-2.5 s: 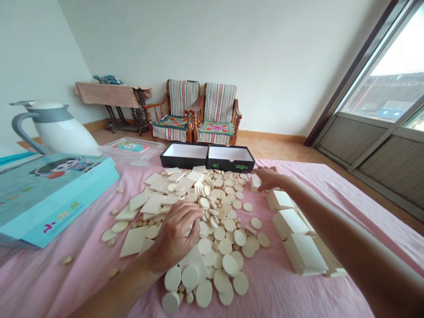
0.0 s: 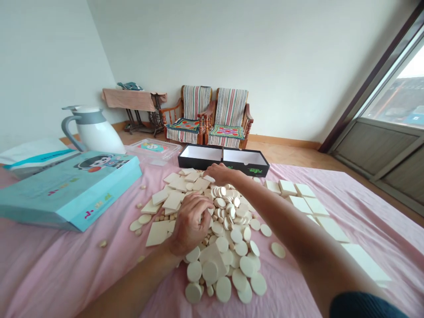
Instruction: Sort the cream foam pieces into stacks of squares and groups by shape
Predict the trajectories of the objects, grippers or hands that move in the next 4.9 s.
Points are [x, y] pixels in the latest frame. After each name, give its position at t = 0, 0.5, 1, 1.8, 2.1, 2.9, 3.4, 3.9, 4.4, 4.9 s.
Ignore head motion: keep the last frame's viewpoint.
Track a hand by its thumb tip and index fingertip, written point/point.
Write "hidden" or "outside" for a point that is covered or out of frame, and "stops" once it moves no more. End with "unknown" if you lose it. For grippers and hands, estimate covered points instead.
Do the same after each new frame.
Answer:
cream foam square: [209, 178] [265, 174] [273, 183] stops
cream foam square: hidden hidden hidden hidden hidden [208, 180] [273, 203] [275, 204] stops
left hand: [205, 209]/[215, 211] [208, 210]/[217, 212] [208, 210]/[217, 212] [207, 210]/[216, 212] [189, 198]/[200, 199] [188, 196]/[196, 197] [193, 198]/[201, 201] [194, 199]/[201, 201] [204, 183]/[205, 181] [216, 182]/[210, 177]
right hand: [213, 183]/[204, 179] [266, 184]/[261, 171] [274, 191]/[267, 179] [270, 191]/[263, 176] [230, 183]/[227, 176] [213, 188]/[205, 175] [281, 211]/[272, 200] [277, 210]/[269, 200] [272, 248]/[263, 247] [274, 253]/[271, 264]

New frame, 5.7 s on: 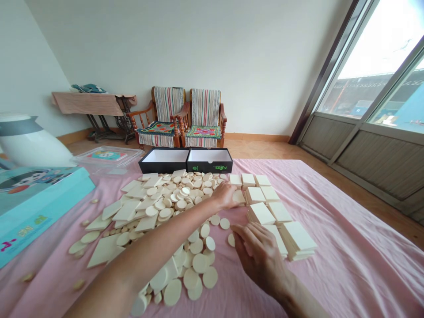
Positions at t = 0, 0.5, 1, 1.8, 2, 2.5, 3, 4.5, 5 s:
cream foam square: hidden hidden [181, 174] [237, 196] [239, 196] [237, 197] [237, 197] hidden hidden
left hand: [240, 205]/[236, 198] [225, 194]/[224, 185] [187, 175]/[177, 175] [235, 202]/[236, 192] [238, 203]/[239, 193] [228, 195]/[231, 187] unknown
right hand: [236, 237]/[229, 233] [235, 240]/[228, 235] [233, 241]/[227, 241] [247, 230]/[239, 226] [246, 231]/[238, 227] [245, 233]/[238, 229] [241, 234]/[234, 230] stops

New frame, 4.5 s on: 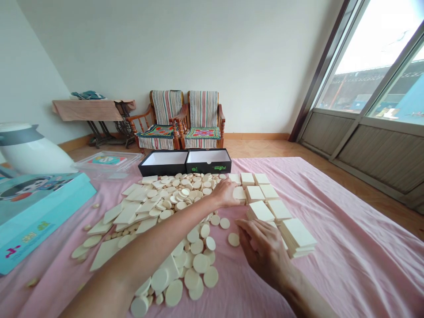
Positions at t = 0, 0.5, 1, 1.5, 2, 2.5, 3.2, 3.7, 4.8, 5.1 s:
small bunch of cream foam squares: hidden hidden hidden [158, 181] [156, 187] [154, 218] [162, 226] [219, 184] [236, 193] [235, 193]
cream foam disc: [234, 239] [234, 239] [234, 239] [234, 239] [230, 236] [227, 232] [221, 237] [216, 241] hidden hidden
left hand: [238, 202]/[239, 190] [217, 191]/[220, 180] [155, 187]/[159, 181] [162, 185]/[156, 183] [168, 186]/[168, 187] [170, 222]/[169, 212] [169, 222]/[176, 216] [216, 226]/[224, 228] [215, 254]/[211, 248] [211, 253]/[210, 247]
right hand: [242, 231]/[235, 228] [241, 233]/[235, 230] [237, 236]/[231, 232] [231, 243]/[224, 242] [234, 233]/[225, 231] [232, 238]/[224, 229] [185, 227]/[177, 199] [215, 204]/[220, 182] [238, 202]/[233, 187] [237, 202]/[233, 189]

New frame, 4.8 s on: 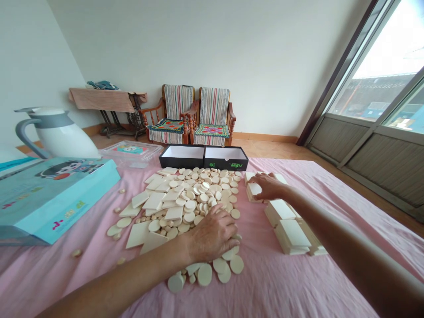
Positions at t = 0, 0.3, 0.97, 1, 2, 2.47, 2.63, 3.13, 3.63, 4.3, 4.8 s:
cream foam square: hidden hidden hidden hidden hidden hidden hidden hidden [166, 166] [217, 185] [217, 185]
cream foam square: hidden hidden hidden hidden hidden hidden hidden hidden hidden [171, 175] [230, 200]
left hand: [240, 242]/[235, 237] [239, 240]/[235, 236] [234, 236]/[231, 234] [234, 235]/[232, 233] [254, 203]/[250, 183] [218, 194]/[223, 181] [182, 175]/[184, 172] [170, 170]/[161, 169] [170, 166]/[164, 168] [182, 174]/[174, 174] [171, 182]/[172, 178]
right hand: [255, 198]/[249, 184] [255, 198]/[250, 185] [255, 200]/[249, 186] [255, 200]/[248, 186] [254, 200]/[247, 188] [249, 198]/[244, 186] [242, 212]/[237, 206] [237, 219]/[234, 220] [238, 220]/[232, 221] [239, 220]/[234, 222] [233, 204]/[230, 195]

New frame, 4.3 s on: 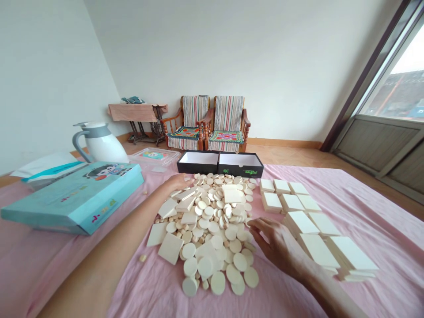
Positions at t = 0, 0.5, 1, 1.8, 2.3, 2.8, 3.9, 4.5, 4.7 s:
cream foam square: [187, 179] [244, 206] [248, 211] [271, 209] [269, 214] [267, 219] [266, 224] [266, 225] [270, 224]
left hand: [197, 179]/[190, 178] [187, 186]/[188, 182] [197, 186]/[197, 180] [184, 203]/[186, 198] [270, 233]/[276, 237] [232, 212]/[234, 216] [202, 210]/[208, 208] [197, 208]/[202, 206] [195, 206]/[200, 204]
right hand: [254, 228]/[248, 230] [248, 211]/[245, 201] [256, 219]/[242, 202] [268, 210]/[272, 206] [284, 198]/[284, 195] [265, 217]/[268, 214] [286, 221]/[285, 228] [270, 233]/[261, 221] [276, 233]/[267, 222]

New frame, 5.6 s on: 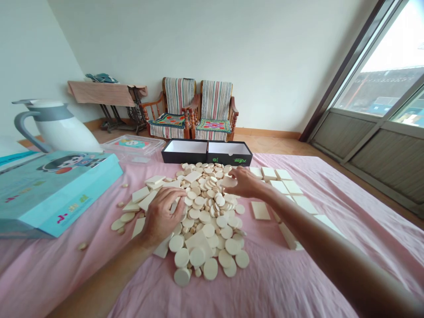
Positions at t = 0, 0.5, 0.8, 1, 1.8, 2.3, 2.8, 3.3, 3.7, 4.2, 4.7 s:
cream foam square: [229, 182] [260, 208] [259, 208] [259, 208] hidden hidden hidden hidden hidden hidden hidden
cream foam square: [193, 177] [193, 177] [193, 177] [193, 177] [190, 176] [260, 201] [260, 208] stops
cream foam square: hidden hidden hidden hidden hidden hidden hidden [171, 189] [184, 189] [202, 188] [252, 192]
left hand: [182, 199]/[188, 197] [183, 198]/[188, 196] [182, 197]/[186, 195] [179, 196]/[184, 193] [168, 192]/[174, 188] [171, 193]/[176, 189] [169, 192]/[175, 188] [176, 193]/[174, 182] [186, 192]/[189, 183] [167, 187]/[172, 182] [169, 190]/[174, 183]
right hand: [226, 190]/[230, 180] [265, 216]/[258, 204] [264, 218]/[259, 205] [252, 206]/[248, 193] [191, 180]/[197, 174] [265, 209]/[252, 194] [267, 215]/[253, 202] [257, 207]/[248, 200] [232, 210]/[226, 208] [199, 193]/[208, 187] [252, 201]/[244, 186]

